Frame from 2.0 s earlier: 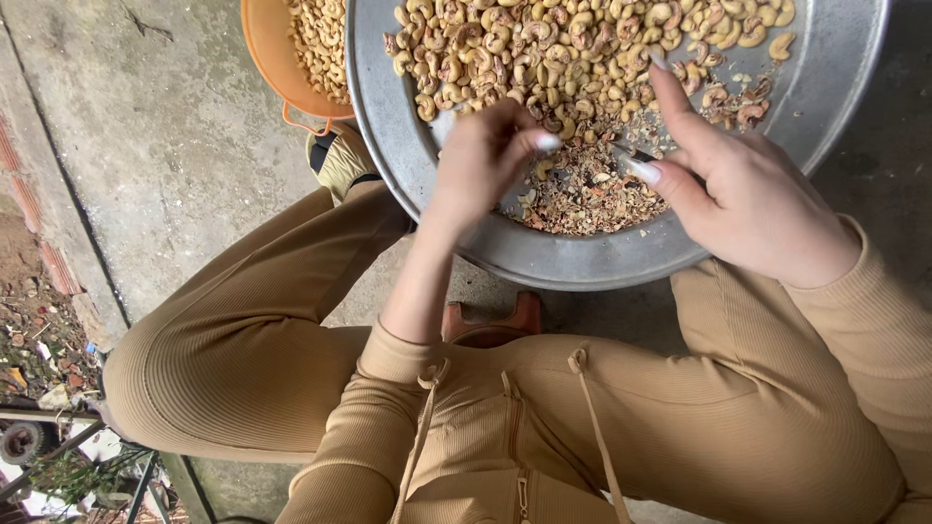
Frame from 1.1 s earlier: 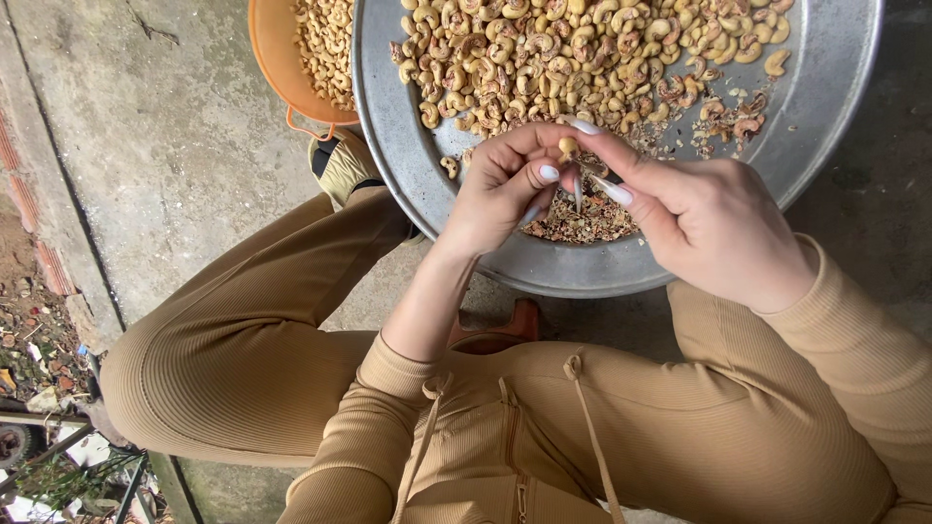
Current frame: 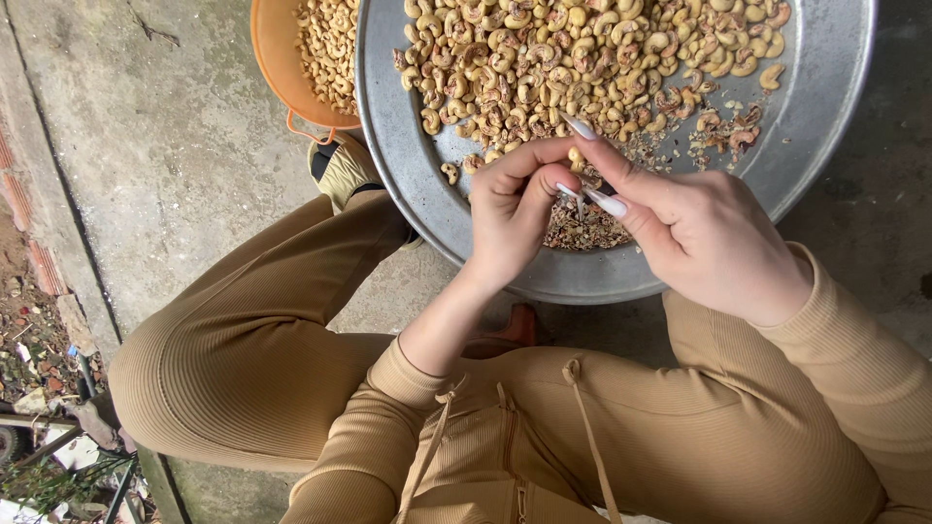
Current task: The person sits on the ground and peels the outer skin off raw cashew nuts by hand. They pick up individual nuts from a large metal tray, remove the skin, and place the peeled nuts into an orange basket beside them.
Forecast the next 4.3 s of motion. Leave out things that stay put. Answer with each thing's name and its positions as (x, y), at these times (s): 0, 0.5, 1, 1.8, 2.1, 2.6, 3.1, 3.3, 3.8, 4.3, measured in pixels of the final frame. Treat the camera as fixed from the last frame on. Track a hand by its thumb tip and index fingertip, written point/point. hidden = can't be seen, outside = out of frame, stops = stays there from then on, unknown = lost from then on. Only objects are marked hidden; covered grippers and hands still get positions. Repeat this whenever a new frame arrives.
small metal peeling knife: (596, 189) (589, 191) (602, 181) (623, 170) (650, 144) (623, 161) (607, 164) (605, 166) (613, 161) (612, 160)
cashew nut: (577, 156) (568, 150) (582, 153) (594, 150) (571, 123) (560, 113) (588, 132) (586, 134) stops
left hand: (571, 166)/(582, 156) (560, 171)/(583, 146) (567, 171)/(598, 151) (576, 156)/(595, 150) (564, 134)/(579, 97) (545, 114)/(567, 99) (576, 135)/(589, 136) (572, 136)/(588, 136) (571, 143)/(587, 141) (571, 146)/(587, 144)
right hand: (617, 206)/(586, 145) (614, 204)/(586, 141) (640, 191)/(591, 136) (633, 185)/(604, 126) (654, 165)/(635, 94) (637, 174)/(615, 115) (631, 175)/(600, 116) (636, 178)/(597, 122) (648, 171)/(602, 119) (633, 175)/(598, 125)

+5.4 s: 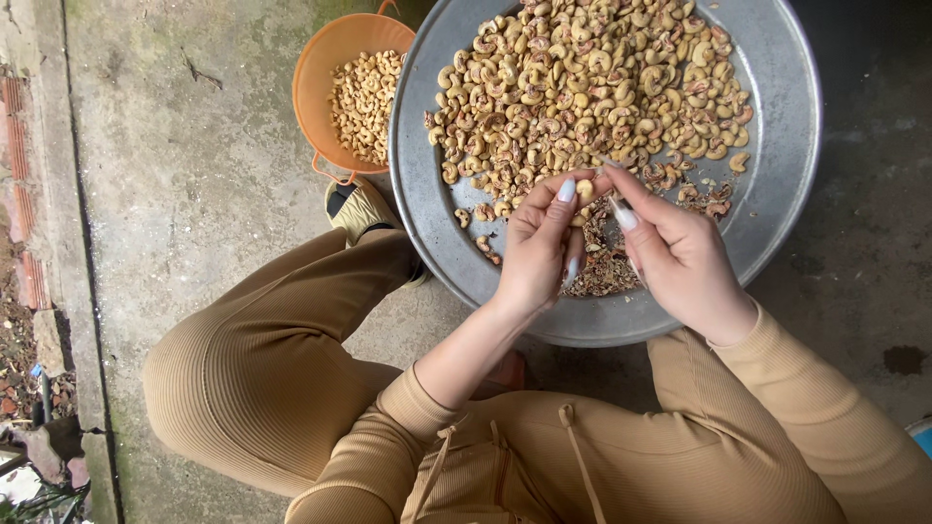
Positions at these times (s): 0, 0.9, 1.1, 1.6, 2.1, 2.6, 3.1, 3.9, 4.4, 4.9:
small metal peeling knife: (617, 204) (605, 213) (595, 219) (589, 216) (636, 224) (621, 225) (633, 208) (657, 190) (675, 219) (638, 197)
left hand: (567, 187)/(592, 177) (560, 192)/(578, 200) (567, 200)/(577, 200) (576, 199)/(580, 200) (368, 131)/(398, 142) outside (271, 48)/(280, 69) (517, 217)/(529, 196) (535, 227)/(543, 189) (571, 195)/(571, 190)
right hand: (631, 221)/(607, 175) (630, 225)/(596, 183) (624, 230)/(587, 188) (623, 226)/(588, 185) (644, 240)/(663, 165) (634, 240)/(640, 165) (646, 231)/(649, 158) (665, 201)/(672, 128) (680, 237)/(688, 173) (642, 210)/(647, 145)

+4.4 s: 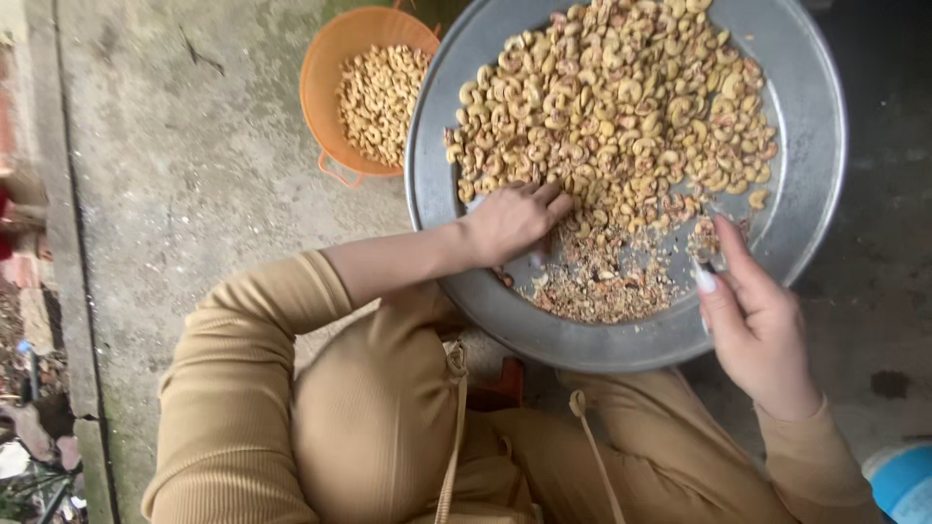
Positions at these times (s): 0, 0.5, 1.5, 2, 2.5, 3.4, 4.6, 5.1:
small metal peeling knife: (702, 265) (668, 242) (612, 229) (603, 229) (653, 234) (632, 251) (638, 254) (600, 240)
left hand: (550, 248)/(562, 212) (593, 225)/(593, 220) (579, 212)/(598, 196) (580, 213)/(597, 202) (549, 185)/(555, 193) (482, 220)/(490, 216) (553, 238)/(558, 231) (584, 241)/(605, 210)
right hand: (706, 283)/(720, 218) (671, 256)/(682, 189) (618, 249)/(610, 189) (623, 246)/(612, 194) (655, 250)/(672, 183) (637, 270)/(631, 212) (640, 272)/(632, 214) (618, 258)/(600, 207)

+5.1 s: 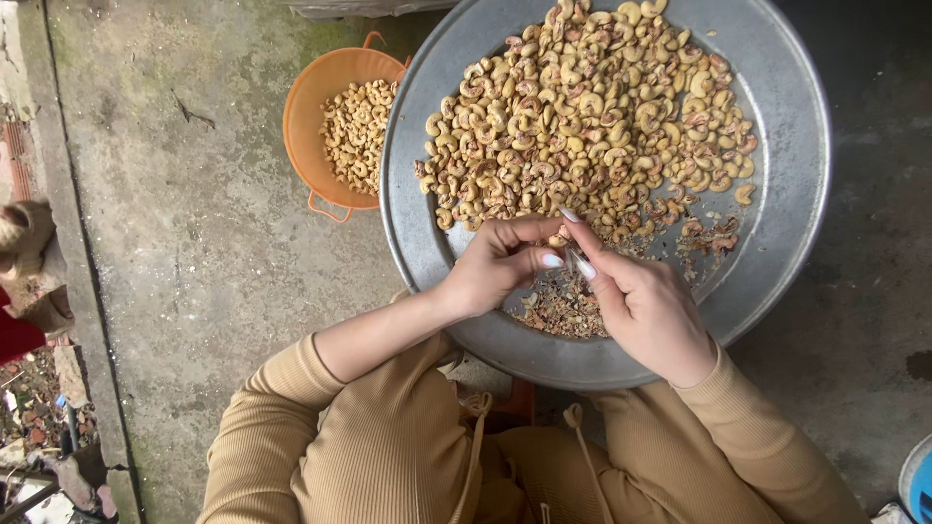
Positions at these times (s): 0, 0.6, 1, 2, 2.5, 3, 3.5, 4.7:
small metal peeling knife: (574, 255) (564, 266) (565, 266) (566, 274) (571, 261) (580, 252) (558, 263) (563, 270)
left hand: (558, 257)/(578, 223) (551, 258)/(566, 240) (553, 256)/(565, 236) (553, 265)/(560, 253) (552, 262)/(557, 261) (543, 242)/(549, 237) (550, 259)/(559, 242) (551, 247)/(564, 229)
right hand: (595, 271)/(570, 222) (590, 281)/(561, 234) (589, 285)/(565, 232) (584, 289)/(561, 237) (596, 272)/(567, 233) (593, 267)/(583, 216) (590, 280)/(556, 247) (591, 278)/(559, 234)

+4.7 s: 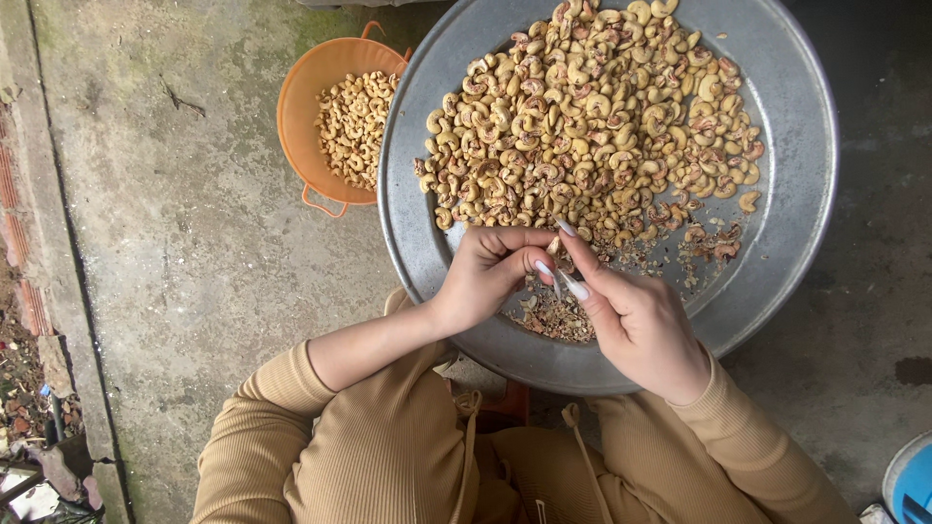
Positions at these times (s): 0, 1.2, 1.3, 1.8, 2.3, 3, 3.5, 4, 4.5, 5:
small metal peeling knife: (568, 277) (569, 272) (569, 268) (571, 275) (584, 261) (573, 276) (573, 276) (573, 276) (569, 280) (566, 256)
cashew nut: (553, 246) (559, 250) (559, 249) (562, 257) (559, 253) (556, 248) (554, 244) (559, 254) (554, 266) (545, 240)
left hand: (557, 253)/(570, 234) (562, 259)/(574, 248) (559, 259)/(573, 248) (557, 265)/(566, 255) (556, 258)/(560, 257) (547, 259)/(551, 260) (547, 258)/(550, 259) (560, 265)/(555, 267) (552, 271)/(558, 302) (547, 250)/(554, 268)
right hand: (596, 285)/(565, 240) (599, 280)/(566, 237) (600, 276)/(565, 234) (601, 281)/(563, 241) (619, 274)/(582, 237) (600, 288)/(566, 244) (599, 280)/(567, 226) (602, 286)/(564, 235) (585, 295)/(554, 248) (589, 276)/(565, 229)

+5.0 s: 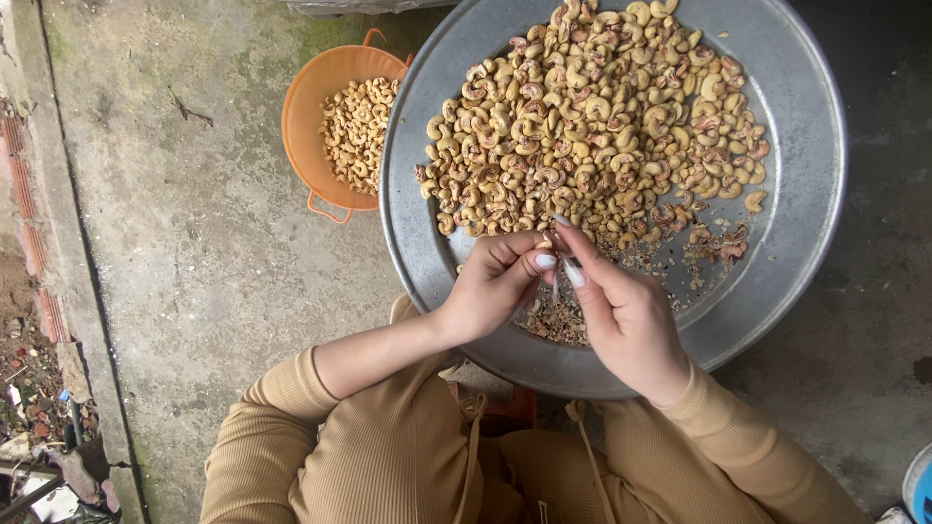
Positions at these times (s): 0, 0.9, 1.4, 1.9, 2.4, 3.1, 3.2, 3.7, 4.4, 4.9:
small metal peeling knife: (566, 259) (554, 271) (559, 271) (582, 255) (561, 272) (553, 273) (554, 273) (589, 253) (538, 276) (512, 271)
cashew nut: (546, 243) (543, 252) (547, 253) (538, 239) (541, 243) (540, 249) (541, 249) (515, 224) hidden hidden
cashew nut: hidden hidden hidden hidden hidden hidden hidden hidden (455, 217) (496, 247)
left hand: (548, 253)/(556, 271) (554, 257)/(547, 292) (548, 262)/(544, 298) (537, 254)/(550, 247) (528, 252)/(534, 258) (535, 259)/(539, 259) (536, 261)/(541, 258) (508, 231)/(519, 245) (449, 227)/(466, 242) (489, 257)/(498, 280)
right hand: (591, 279)/(566, 232) (584, 284)/(553, 237) (581, 280)/(554, 235) (589, 268)/(583, 209) (573, 283)/(563, 234) (573, 286)/(555, 235) (576, 284)/(555, 238) (597, 273)/(589, 225) (546, 292)/(531, 247) (533, 283)/(508, 236)

